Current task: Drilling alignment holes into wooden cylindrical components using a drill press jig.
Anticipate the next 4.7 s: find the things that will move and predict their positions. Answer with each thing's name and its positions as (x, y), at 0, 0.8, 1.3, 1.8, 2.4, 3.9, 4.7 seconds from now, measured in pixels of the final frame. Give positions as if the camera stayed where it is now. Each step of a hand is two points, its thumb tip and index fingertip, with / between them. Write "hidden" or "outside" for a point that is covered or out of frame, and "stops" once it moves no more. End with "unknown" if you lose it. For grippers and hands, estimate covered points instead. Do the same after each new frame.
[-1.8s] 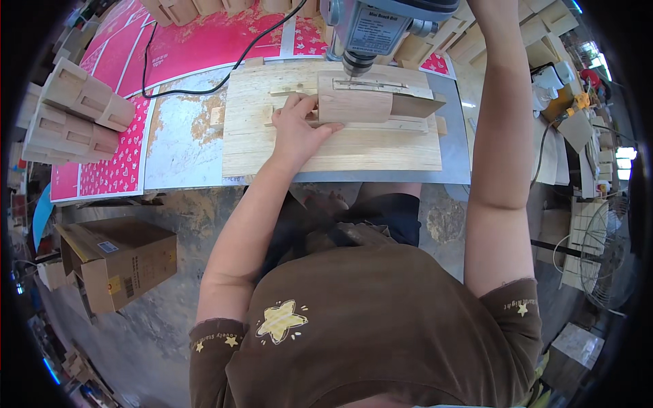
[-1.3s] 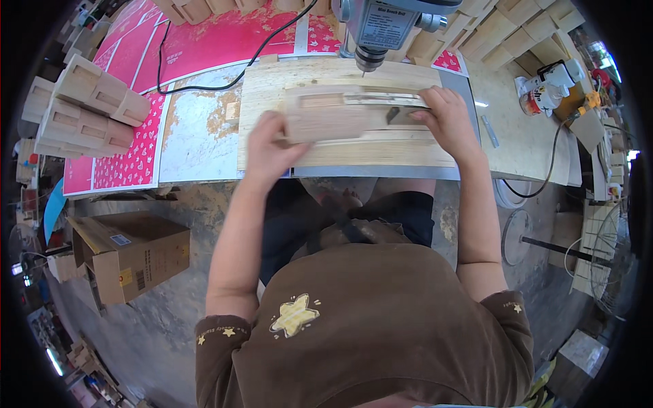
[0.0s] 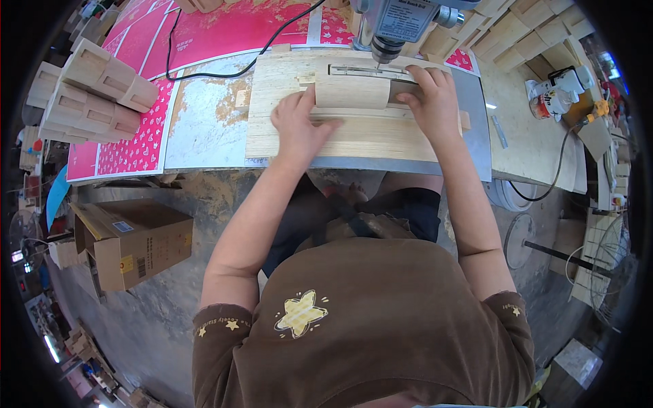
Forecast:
slotted wooden cylinder: (352, 86) (354, 87) (352, 87) (381, 87) (379, 91) (314, 123) (354, 86)
wooden sliding drill jig: (400, 89) (410, 93) (409, 94) (433, 97) (424, 96) (389, 120) (400, 91)
drill press feed lever with red knob: hidden (482, 21) (454, 51) (480, 12) (453, 51) hidden hidden
left hand: (337, 122)/(316, 85) (334, 119)/(320, 89) (332, 119)/(320, 89) (359, 119)/(345, 87) (358, 120)/(345, 90) (290, 100)/(289, 116) (336, 120)/(319, 84)
right hand: (406, 95)/(411, 71) (515, 5)/(508, 5) (438, 85)/(438, 81) outside (436, 83)/(432, 79) (416, 119)/(420, 101) (405, 95)/(409, 72)

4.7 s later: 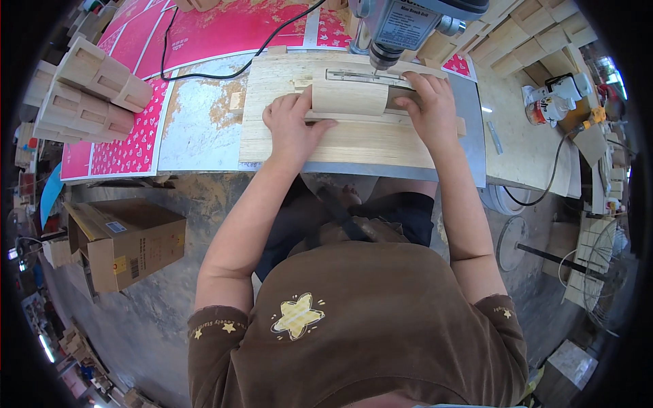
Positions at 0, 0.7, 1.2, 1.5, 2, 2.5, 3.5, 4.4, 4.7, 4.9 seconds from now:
slotted wooden cylinder: (350, 90) (350, 91) (351, 91) (365, 92) (378, 94) (376, 93) (253, 105) (134, 133) hidden hidden
wooden sliding drill jig: (396, 96) (408, 98) (406, 97) (421, 101) (432, 103) (429, 103) (385, 129) (365, 145) stops
drill press feed lever with red knob: hidden (492, 19) (453, 59) (493, 15) (471, 48) (466, 54) hidden hidden hidden hidden
left hand: (331, 124)/(314, 88) (331, 123)/(316, 90) (330, 123)/(316, 90) (341, 121)/(329, 89) (352, 121)/(343, 91) (351, 120)/(342, 90) (230, 128)/(222, 99) (147, 141)/(121, 139) unknown
right hand: (401, 100)/(406, 77) outside (433, 91)/(433, 85) (520, 0)/(514, 9) (487, 74)/(478, 77) (462, 87)/(461, 85) (433, 136)/(434, 122) (425, 150)/(427, 137) (426, 157)/(429, 142) (427, 161)/(431, 148)

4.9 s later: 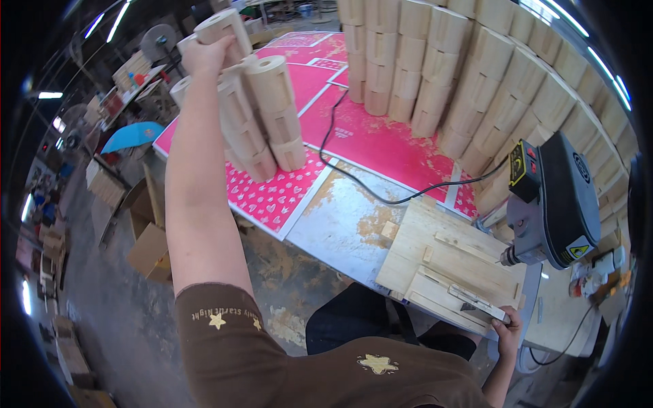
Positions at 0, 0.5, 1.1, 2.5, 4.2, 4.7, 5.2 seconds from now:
slotted wooden cylinder: (225, 37) (213, 46) hidden hidden hidden hidden hidden
slotted wooden cylinder: hidden hidden (582, 206) (401, 265) (456, 252) (454, 254) (470, 258)
wooden sliding drill jig: (464, 302) (473, 306) (483, 304) (483, 304) (497, 276) (496, 276) (508, 281)
drill press feed lever with red knob: hidden hidden (556, 215) hidden hidden (544, 264) (546, 264)
left hand: (231, 39)/(206, 44) (227, 39)/(210, 44) (370, 254)/(365, 224) (411, 270)/(396, 240) (439, 276)/(443, 252) (438, 277)/(444, 251) (451, 281)/(458, 256)
right hand: (492, 322)/(498, 313) (495, 329)/(502, 318) (577, 242)/(591, 224) (496, 315)/(513, 297) unknown

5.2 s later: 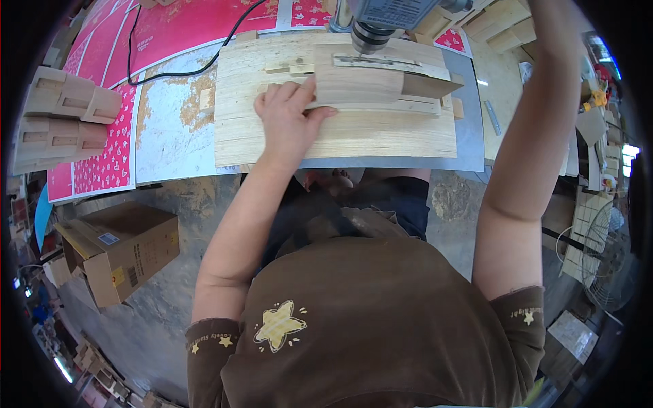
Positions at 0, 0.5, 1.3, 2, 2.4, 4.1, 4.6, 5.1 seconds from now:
slotted wooden cylinder: (359, 75) (364, 77) (364, 76) (263, 126) (284, 132) (330, 78) (330, 77) (363, 76)
wooden sliding drill jig: (419, 86) (425, 86) (425, 86) (369, 121) (380, 125) (399, 84) (398, 84) (426, 87)
drill press feed lever with red knob: (466, 40) (470, 38) hidden hidden hidden (479, 31) (496, 36) (514, 13)
left hand: (330, 112)/(318, 78) (336, 112)/(325, 79) (343, 110)/(326, 80) (228, 125)/(229, 133) (255, 113)/(257, 131) (309, 117)/(291, 84) (307, 117)/(292, 84) (334, 110)/(320, 79)

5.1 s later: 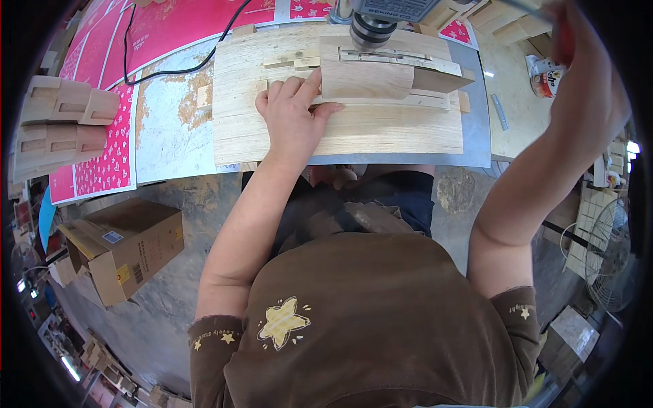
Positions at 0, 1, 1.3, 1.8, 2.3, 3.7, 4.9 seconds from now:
slotted wooden cylinder: (366, 69) (366, 71) (333, 83) (275, 124) (338, 102) (336, 72) (369, 72)
wooden sliding drill jig: (432, 81) (431, 80) (403, 87) (379, 112) (399, 103) (407, 78) (433, 79)
drill press feed lever with red knob: (527, 8) hidden hidden hidden hidden (515, 7) (491, 33)
left hand: (336, 105)/(321, 73) (343, 104)/(324, 76) (309, 119)/(294, 96) (243, 110)/(245, 124) (314, 123)/(297, 103) (308, 109)/(294, 89) (338, 107)/(327, 73)

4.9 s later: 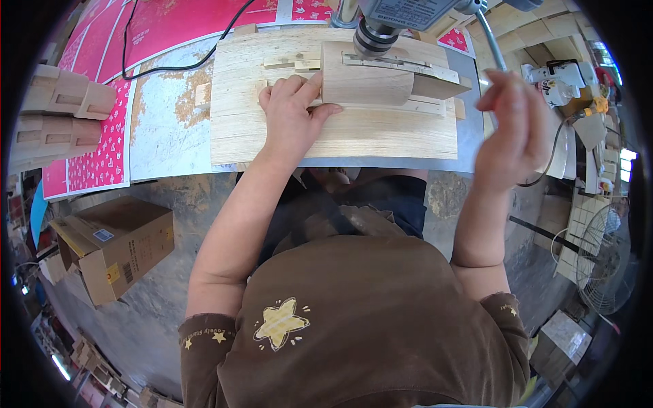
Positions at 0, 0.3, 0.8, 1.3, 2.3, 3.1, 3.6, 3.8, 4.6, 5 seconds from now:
slotted wooden cylinder: (367, 76) (367, 76) (366, 75) (264, 102) (35, 175) hidden hidden hidden hidden hidden
wooden sliding drill jig: (431, 86) (427, 85) (429, 86) (383, 97) (363, 107) (362, 102) (374, 103) (382, 104) (395, 113) (395, 113)
drill press feed lever with red knob: (492, 43) (474, 45) hidden hidden hidden hidden hidden hidden hidden hidden
left hand: (336, 110)/(326, 76) (335, 110)/(325, 77) (339, 103)/(327, 82) (251, 130)/(236, 115) (38, 179)/(24, 189) unknown
right hand: (501, 81)/(484, 72) (460, 82)/(456, 81) (495, 4)/outside (421, 97)/(430, 78) (419, 110)/(428, 89) (422, 114)/(434, 94) (434, 124)/(445, 101) (435, 125)/(448, 102) (493, 74)/(509, 52) outside

